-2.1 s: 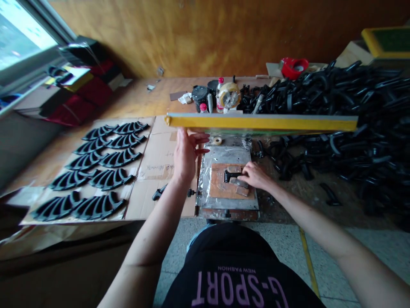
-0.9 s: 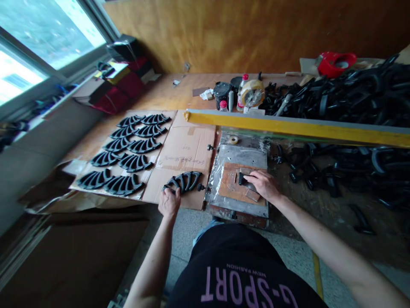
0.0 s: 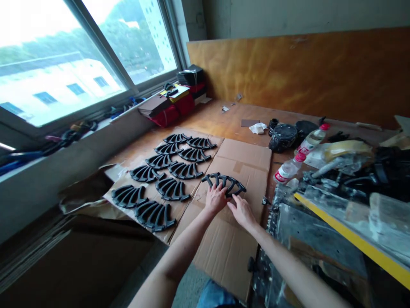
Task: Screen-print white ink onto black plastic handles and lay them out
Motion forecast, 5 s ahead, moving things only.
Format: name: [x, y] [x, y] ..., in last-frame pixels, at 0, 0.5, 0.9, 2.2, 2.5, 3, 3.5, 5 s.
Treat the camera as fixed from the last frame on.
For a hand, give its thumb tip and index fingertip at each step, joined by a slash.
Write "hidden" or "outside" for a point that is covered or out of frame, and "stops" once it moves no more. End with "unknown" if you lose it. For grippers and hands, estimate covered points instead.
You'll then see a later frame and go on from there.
yellow-edged screen printing frame: [362, 235] [362, 235] [362, 235] [362, 235] [371, 235] outside [331, 288] outside
fan-shaped bunch of black handles: [224, 183] [224, 140] [224, 137] [237, 149] stops
left hand: [230, 198]/[228, 190] [232, 153]/[231, 149] [229, 156]/[228, 148] [261, 237]/[253, 227] [329, 232]/[323, 221] [369, 265]/[359, 243] [302, 282]/[281, 246] [370, 270]/[355, 261]
right hand: [229, 203]/[231, 195] [227, 159]/[231, 156] [225, 176]/[228, 169] outside outside outside/[310, 299] [387, 272]/[395, 248] [349, 296]/[358, 299]

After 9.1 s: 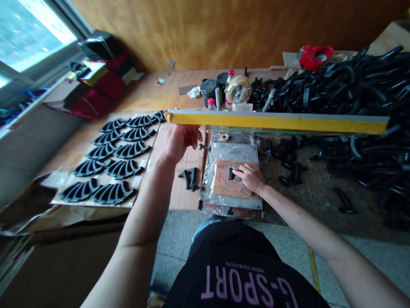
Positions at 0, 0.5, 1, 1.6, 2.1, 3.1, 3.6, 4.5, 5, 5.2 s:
yellow-edged screen printing frame: [275, 121] [237, 175] [236, 174] [242, 172] [263, 124] [263, 124] [237, 175] [234, 174] [267, 131] [271, 122]
ink-covered squeegee: [243, 108] [243, 108] [242, 175] [243, 109] [243, 109] [243, 109] [243, 109] [236, 174] [236, 110] [236, 110]
black plastic handle: [237, 175] hidden hidden hidden [231, 173] [180, 180] stops
left hand: [182, 122]/[197, 132] [210, 179]/[206, 169] [210, 179]/[209, 173] [197, 156]/[204, 156] [228, 173]/[234, 177] [185, 124]/[199, 132] [207, 180]/[205, 171] [209, 181]/[206, 174] [181, 122]/[200, 123] [205, 147]/[218, 150]
right hand: [239, 176]/[232, 173] [250, 150]/[251, 137] [241, 179]/[240, 180] [262, 129]/[263, 120] [234, 178]/[236, 178] [234, 177]/[237, 174] [264, 150]/[266, 143] [235, 178]/[232, 175] [263, 152]/[266, 155] [242, 175]/[246, 175]

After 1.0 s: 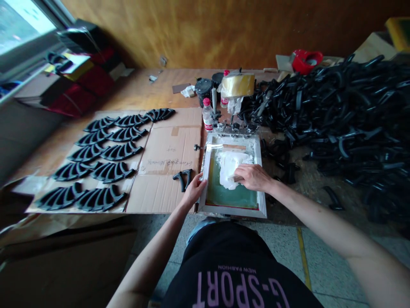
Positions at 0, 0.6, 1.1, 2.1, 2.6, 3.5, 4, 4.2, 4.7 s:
yellow-edged screen printing frame: [233, 175] [241, 175] [265, 127] [265, 127] [234, 177] [232, 176] [268, 134] [270, 125] [270, 125]
ink-covered squeegee: [240, 177] [241, 111] [241, 111] [241, 111] [241, 111] [236, 178] [237, 112] stops
black plastic handle: hidden hidden [228, 174] [175, 183] stops
black plastic handle: hidden hidden hidden [234, 177] hidden hidden [236, 176] [234, 175] [164, 191]
left hand: [207, 181]/[205, 174] [194, 158]/[201, 158] [226, 175]/[232, 179] [181, 125]/[196, 134] [204, 182]/[201, 172] [206, 183]/[202, 175] [178, 123]/[198, 124] [203, 149]/[215, 152] [171, 186]/[177, 193]
right hand: [238, 180]/[238, 182] [258, 130]/[260, 122] [231, 179]/[233, 179] [230, 179]/[233, 175] [261, 151]/[263, 145] [233, 180]/[229, 177] [260, 153]/[262, 156] [239, 176]/[242, 176] [279, 171]/[288, 166]

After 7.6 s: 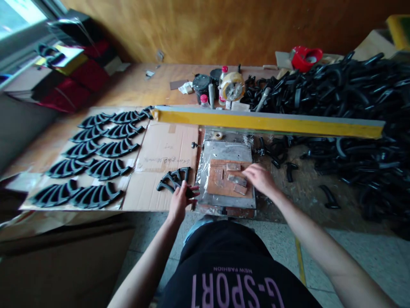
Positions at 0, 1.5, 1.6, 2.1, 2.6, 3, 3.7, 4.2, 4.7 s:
yellow-edged screen printing frame: [266, 122] [266, 122] [266, 122] [266, 122] [266, 122] [266, 122] [229, 174] [231, 174] [236, 167]
ink-covered squeegee: [240, 107] [240, 107] [240, 107] [240, 107] [240, 107] [240, 107] [230, 151] [233, 179] [231, 134]
black plastic handle: [187, 175] [173, 168] [168, 159] [165, 124] stops
black plastic handle: [179, 177] [174, 173] [169, 161] [162, 124] [158, 125] stops
black plastic handle: [172, 181] [165, 172] [159, 161] [155, 122] [152, 125] stops
black plastic handle: [165, 186] [159, 177] [153, 164] [149, 143] [146, 126] stops
black plastic handle: [191, 192] [150, 183] [145, 168] [142, 145] [141, 127] stops
left hand: [185, 183]/[189, 187] [176, 181]/[172, 174] [172, 171]/[167, 164] [162, 133]/[160, 126] [163, 140]/[159, 135] [177, 135]/[183, 135] [205, 174]/[201, 165] [205, 174]/[202, 168] [185, 148]/[198, 152]
right hand: [247, 175]/[248, 178] [175, 186]/[178, 183] [173, 184]/[176, 178] [178, 191]/[173, 174] [176, 190]/[172, 173] [200, 174]/[197, 172] [229, 156]/[228, 153] [234, 178]/[231, 180] [261, 119]/[262, 114]

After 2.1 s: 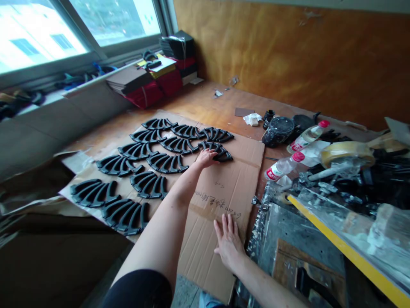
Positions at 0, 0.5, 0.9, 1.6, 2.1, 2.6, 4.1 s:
yellow-edged screen printing frame: [359, 248] [359, 248] [359, 248] [291, 264] [294, 264] [334, 290] [322, 224]
ink-covered squeegee: [392, 235] [392, 235] [392, 235] [347, 275] outside outside outside
black plastic handle: [203, 173] [204, 150] stops
black plastic handle: [195, 173] [199, 149] stops
left hand: [217, 163]/[217, 154] [218, 175]/[214, 166] [271, 213]/[265, 202] [280, 278]/[265, 243] [283, 281]/[265, 248] outside/[322, 284] unknown
right hand: [215, 253]/[214, 221] [214, 253]/[214, 221] [283, 287]/[274, 275] [331, 271]/[330, 263] outside outside outside/[384, 291]

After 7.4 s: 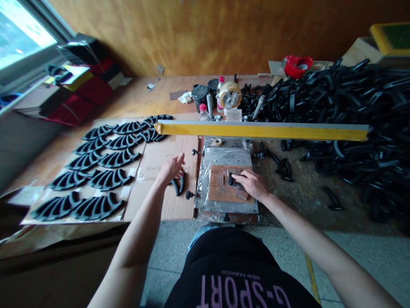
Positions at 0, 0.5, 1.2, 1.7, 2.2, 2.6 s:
yellow-edged screen printing frame: [261, 130] [234, 180] [230, 179] [236, 178] [253, 131] [253, 131]
ink-covered squeegee: [233, 115] [233, 115] [231, 179] [234, 116] stops
black plastic handle: [236, 181] hidden hidden hidden [231, 176] [166, 188]
left hand: [183, 156]/[185, 164] [199, 178]/[202, 172] [205, 184]/[202, 175] [189, 166]/[200, 167] [216, 171]/[224, 176] [175, 185]/[177, 191]
right hand: [240, 180]/[235, 175] [258, 157]/[256, 150] [236, 183]/[232, 186] [249, 136]/[251, 124] [232, 182]/[235, 182] [276, 167]/[271, 168]

